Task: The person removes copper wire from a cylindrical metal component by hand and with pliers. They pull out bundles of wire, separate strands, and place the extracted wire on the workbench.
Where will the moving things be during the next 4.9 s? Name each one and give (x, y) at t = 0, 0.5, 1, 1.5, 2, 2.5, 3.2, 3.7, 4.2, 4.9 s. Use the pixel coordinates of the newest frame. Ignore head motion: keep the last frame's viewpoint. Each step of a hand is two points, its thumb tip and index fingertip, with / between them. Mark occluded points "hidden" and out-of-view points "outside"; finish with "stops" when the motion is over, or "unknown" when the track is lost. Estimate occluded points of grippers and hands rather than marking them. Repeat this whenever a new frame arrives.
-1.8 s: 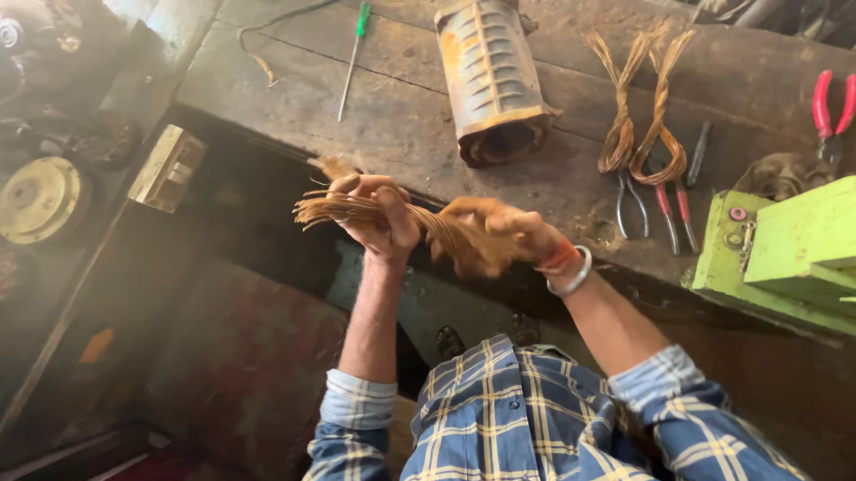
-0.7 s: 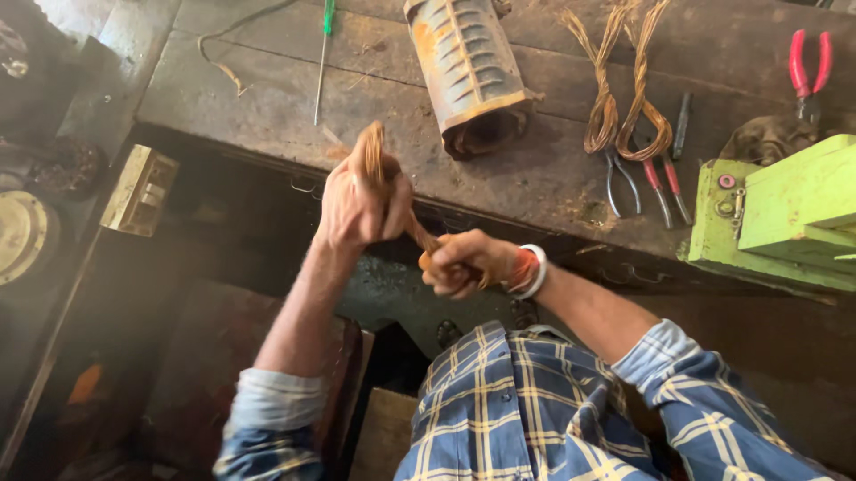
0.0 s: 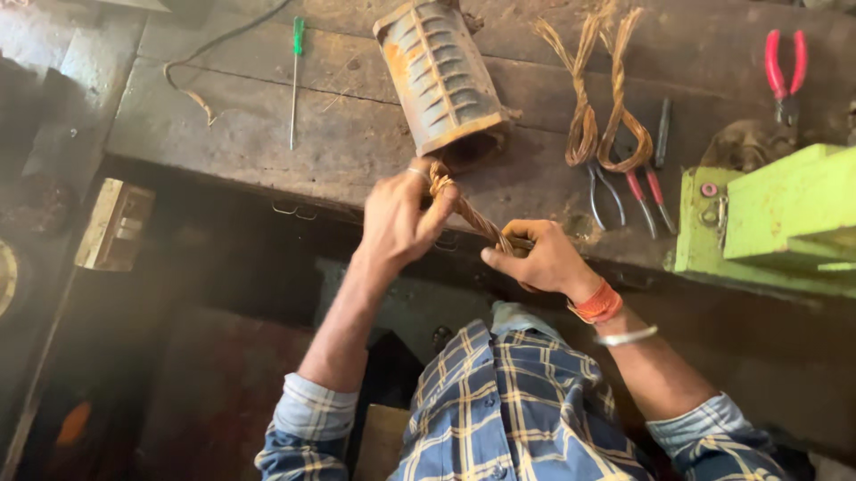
twisted copper wire bundle: (476, 219) (492, 165) (648, 59) (625, 49) (641, 44) (598, 67) (434, 126) (300, 196) (207, 292) (218, 306)
looped copper wire bundle: (580, 100) (580, 100) (591, 73) (590, 77) (569, 84) (566, 71) hidden hidden hidden hidden
looped copper wire bundle: (619, 103) (619, 103) (619, 103) (603, 80) (582, 87) (578, 82) hidden hidden hidden hidden
left hand: (451, 192)/(433, 173) (467, 138)/(448, 126) (601, 85)/(564, 79) (601, 87)/(605, 97) (610, 69)/(606, 89) (618, 56)/(615, 70) (486, 125)/(486, 132) (339, 181)/(339, 174) (260, 266)/(271, 267) (263, 290)/(263, 287)
right hand: (491, 253)/(503, 251) (513, 186)/(522, 185) (626, 75)/(637, 86) (619, 83)/(613, 60) (636, 74)/(639, 49) (613, 125)/(621, 87) (447, 209)/(432, 144) (340, 246)/(331, 214) (331, 269)/(309, 230) (329, 156)/(324, 154)

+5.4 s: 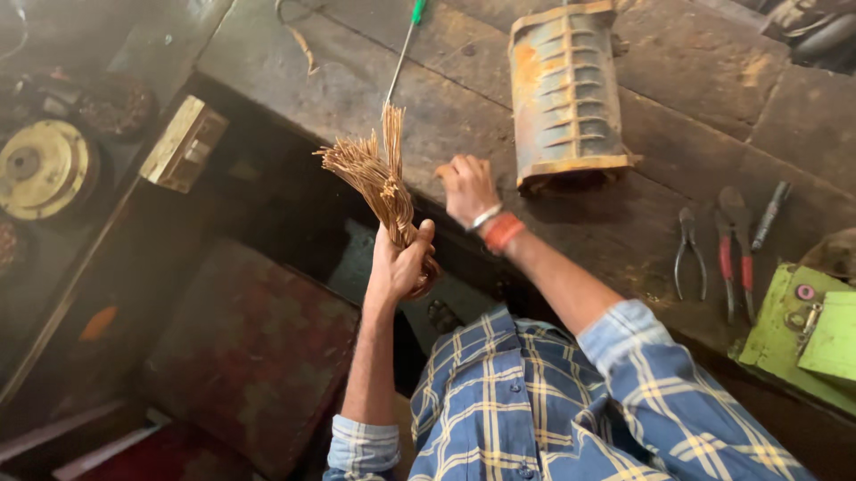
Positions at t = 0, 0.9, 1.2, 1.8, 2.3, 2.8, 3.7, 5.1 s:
twisted copper wire bundle: (393, 207) (542, 175) (556, 168) (556, 160) (626, 177) (617, 166) (606, 170) (634, 195)
left hand: (428, 224)/(414, 208) (581, 191)/(566, 211) (589, 188)/(572, 208) (600, 176)/(582, 199) (660, 229)/(646, 225) (657, 208)/(651, 199) (646, 193)/(632, 193) (640, 230)/(633, 221)
right hand: (447, 179)/(440, 173) (660, 260)/(652, 256) (691, 258)/(673, 272) (802, 217)/(770, 221) (755, 155)/(724, 143) (751, 143)/(733, 142) (709, 235)/(709, 233) (761, 186)/(732, 184)

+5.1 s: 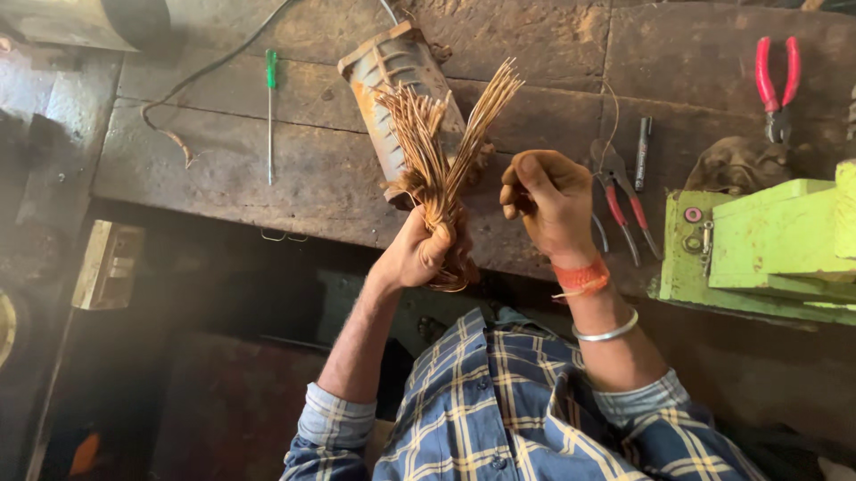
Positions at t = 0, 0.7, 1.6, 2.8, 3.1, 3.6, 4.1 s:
twisted copper wire bundle: (439, 203) (426, 197) (526, 216) (463, 163) (466, 148) (425, 180) (430, 191)
left hand: (445, 236)/(459, 222) (432, 232)/(451, 217) (517, 263)/(522, 262) (478, 183)/(470, 166) (475, 190)/(471, 176) (473, 182)/(470, 173) (464, 231)/(453, 170)
right hand: (529, 159)/(513, 163) (533, 219)/(524, 219) (519, 212)/(488, 200) (501, 199)/(513, 182) (432, 196)/(443, 179) (491, 189)/(494, 183) (467, 202)/(473, 191)

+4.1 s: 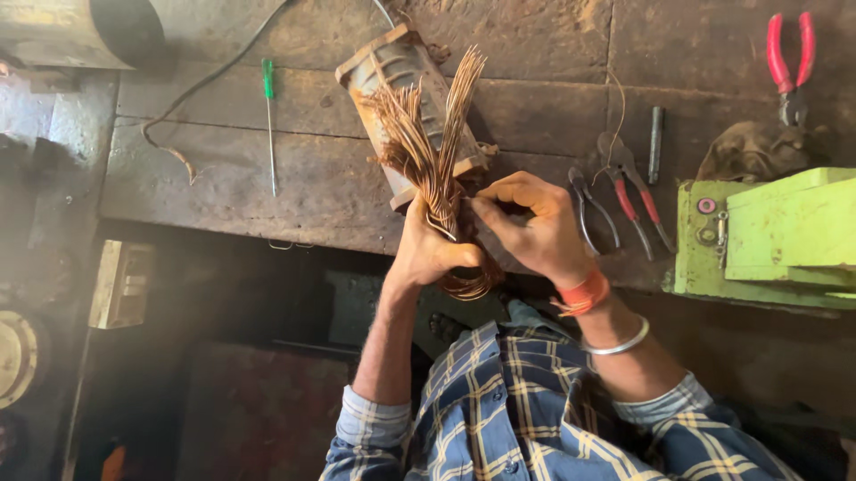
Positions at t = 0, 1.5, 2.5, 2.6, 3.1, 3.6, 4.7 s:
twisted copper wire bundle: (440, 200) (400, 228) (391, 258) (396, 260) (389, 256) (375, 246) (393, 247)
left hand: (477, 240)/(462, 177) (432, 220)/(433, 223) (410, 257)/(402, 257) (412, 256)/(402, 253) (410, 252)/(401, 252) (401, 237)/(403, 239) (422, 246)/(417, 241)
right hand: (479, 210)/(484, 198) (440, 245)/(436, 235) (417, 263)/(409, 258) (419, 263)/(408, 258) (419, 260)/(408, 260) (416, 275)/(410, 253) (426, 270)/(427, 252)

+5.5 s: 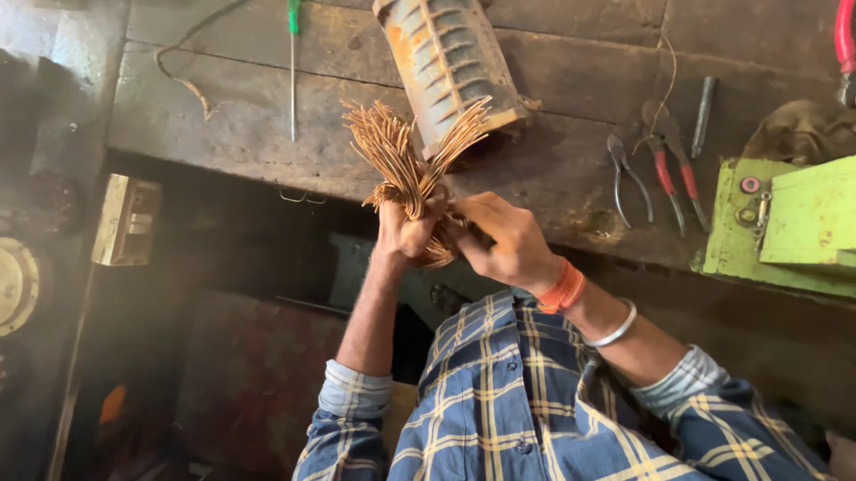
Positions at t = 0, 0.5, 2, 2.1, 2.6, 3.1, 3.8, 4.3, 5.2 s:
twisted copper wire bundle: (417, 191) (438, 209) (438, 187) (451, 185) (594, 98) (750, 52) (759, 57) stops
small gray metal pliers: (623, 175) (623, 175) (623, 175) (623, 175) (623, 175) (623, 175) (628, 152) (497, 189) (487, 198)
left hand: (442, 197)/(442, 194) (454, 205)/(448, 194) (446, 199)/(452, 184) (453, 204)/(458, 180) (591, 107)/(593, 91) (489, 175)/(491, 147) (490, 178)/(489, 157) (466, 162)/(475, 166) (476, 171)/(484, 172)
right hand: (456, 223)/(455, 207) (457, 214)/(447, 229) (465, 202)/(460, 199) (473, 201)/(462, 204) (550, 209)/(586, 155) (713, 110)/(732, 82) (615, 204)/(630, 179) (538, 222)/(494, 204) (520, 232)/(487, 208)

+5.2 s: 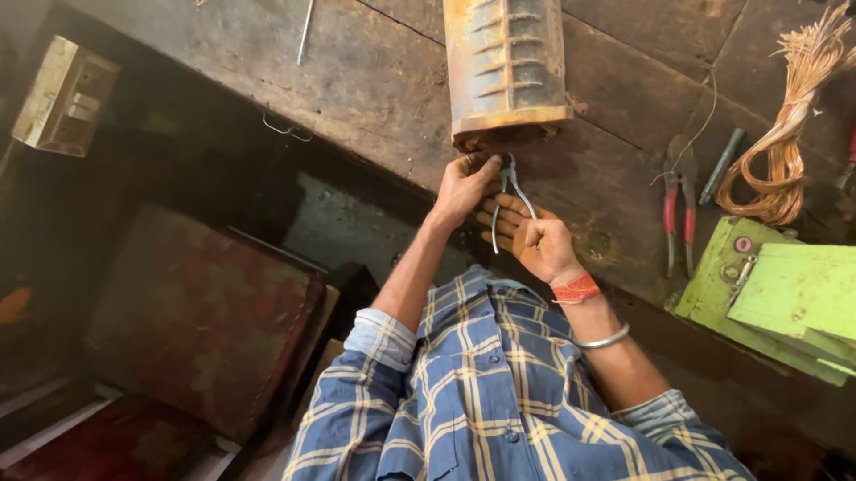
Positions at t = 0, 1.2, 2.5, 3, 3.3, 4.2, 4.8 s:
small gray metal pliers: (511, 195) (519, 182) (526, 170) (527, 168) (530, 168) (542, 170) (549, 180)
left hand: (494, 158)/(500, 161) (495, 154)/(498, 159) (495, 154)/(500, 157) (496, 161)/(491, 164) (490, 150)/(479, 86) (508, 133)/(554, 98) (497, 169)/(502, 146)
right hand: (526, 234)/(498, 200) (535, 229)/(501, 198) (537, 226)/(502, 194) (519, 225)/(504, 198) (518, 225)/(505, 197) (513, 218)/(511, 208) (530, 230)/(503, 192)

